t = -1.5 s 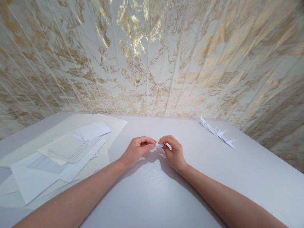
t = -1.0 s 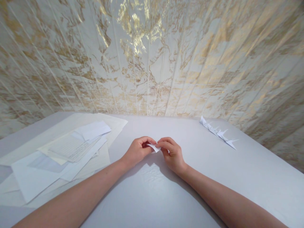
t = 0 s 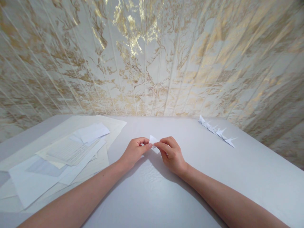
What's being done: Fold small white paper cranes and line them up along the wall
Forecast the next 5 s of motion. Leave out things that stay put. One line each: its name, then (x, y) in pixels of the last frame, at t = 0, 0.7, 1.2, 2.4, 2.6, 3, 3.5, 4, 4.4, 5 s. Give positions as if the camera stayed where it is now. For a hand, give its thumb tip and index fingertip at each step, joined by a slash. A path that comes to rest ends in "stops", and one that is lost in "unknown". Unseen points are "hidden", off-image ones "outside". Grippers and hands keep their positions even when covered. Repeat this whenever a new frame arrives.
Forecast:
partly folded white paper crane: (153, 142) (152, 145) (151, 147) (151, 150) (150, 153) (149, 155) (152, 148) (151, 146) (151, 145) (152, 144)
left hand: (154, 145)/(153, 147) (154, 146)/(150, 143) (153, 146)/(148, 145) (150, 146)/(154, 144) (152, 153)/(154, 151) (151, 149)/(152, 152) (145, 148)/(153, 146) (150, 149)/(154, 143) (153, 147)/(150, 138) (158, 147)/(158, 148)
right hand: (161, 146)/(153, 145) (160, 146)/(157, 149) (158, 146)/(156, 149) (159, 147)/(156, 152) (158, 149)/(154, 154) (155, 151)/(154, 153) (159, 145)/(160, 147) (156, 146)/(156, 149) (157, 146)/(157, 150) (159, 148)/(154, 151)

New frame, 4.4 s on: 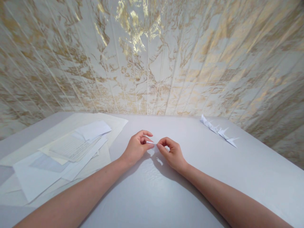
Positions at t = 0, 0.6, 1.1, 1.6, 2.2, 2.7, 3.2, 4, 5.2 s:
left hand: (155, 145)/(152, 137) (160, 146)/(159, 147) (152, 142)/(151, 146) (155, 146)/(152, 147) (156, 151)/(152, 152) (156, 146)/(155, 144) (158, 147)/(161, 146) (159, 151)/(159, 142) (156, 146)/(153, 148)
right hand: (158, 145)/(158, 149) (160, 147)/(156, 149) (157, 146)/(158, 141) (157, 146)/(158, 145) (154, 152)/(156, 145) (156, 147)/(159, 141) (155, 146)/(157, 145) (156, 146)/(157, 142) (155, 147)/(157, 146)

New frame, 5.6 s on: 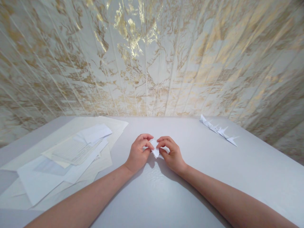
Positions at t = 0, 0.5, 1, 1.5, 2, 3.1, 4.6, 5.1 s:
partly folded white paper crane: (155, 151) (155, 151) (156, 145) (156, 143) (156, 143) (152, 152) (155, 149) (155, 150)
left hand: (149, 148)/(153, 151) (152, 149)/(155, 148) (156, 147)/(153, 151) (156, 146)/(151, 145) (155, 146)/(153, 141) (152, 145)/(151, 138) (154, 145)/(154, 146) (154, 144)/(152, 147)
right hand: (162, 149)/(157, 150) (161, 148)/(157, 148) (158, 147)/(160, 149) (157, 147)/(159, 145) (157, 145)/(160, 144) (156, 152)/(153, 147) (158, 144)/(158, 146) (156, 144)/(159, 147)

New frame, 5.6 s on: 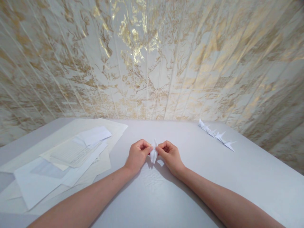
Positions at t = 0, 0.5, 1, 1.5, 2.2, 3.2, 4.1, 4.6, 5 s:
left hand: (153, 147)/(150, 150) (155, 149)/(151, 143) (156, 150)/(150, 143) (153, 149)/(148, 145) (154, 149)/(151, 149) (156, 150)/(153, 151) (155, 152)/(155, 153) stops
right hand: (156, 148)/(159, 150) (156, 147)/(159, 150) (155, 149)/(160, 147) (156, 149)/(160, 146) (155, 150)/(157, 148) (156, 150)/(158, 143) stops

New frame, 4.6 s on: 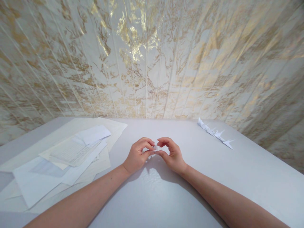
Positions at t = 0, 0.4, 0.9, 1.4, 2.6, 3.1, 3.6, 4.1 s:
left hand: (155, 151)/(154, 153) (153, 150)/(155, 153) (153, 150)/(153, 156) (156, 151)/(156, 144) (149, 147)/(151, 149) (150, 148)/(154, 151) (152, 150)/(155, 154) (153, 152)/(154, 154)
right hand: (157, 151)/(158, 142) (158, 151)/(157, 143) (157, 154)/(156, 151) (156, 150)/(155, 149) (155, 151)/(156, 145) (157, 152)/(156, 145) (157, 155)/(157, 149) (156, 157)/(158, 149)

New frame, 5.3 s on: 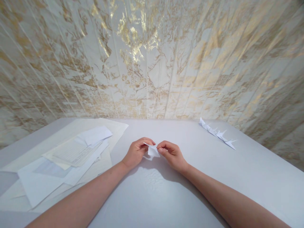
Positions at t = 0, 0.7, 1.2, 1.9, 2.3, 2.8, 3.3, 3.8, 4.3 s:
left hand: (152, 146)/(153, 149) (153, 148)/(152, 152) (156, 151)/(152, 155) (157, 152)/(153, 146) (157, 156)/(154, 146) (159, 155)/(154, 151) (159, 155)/(153, 154) (161, 152)/(154, 155) (163, 155)/(155, 158)

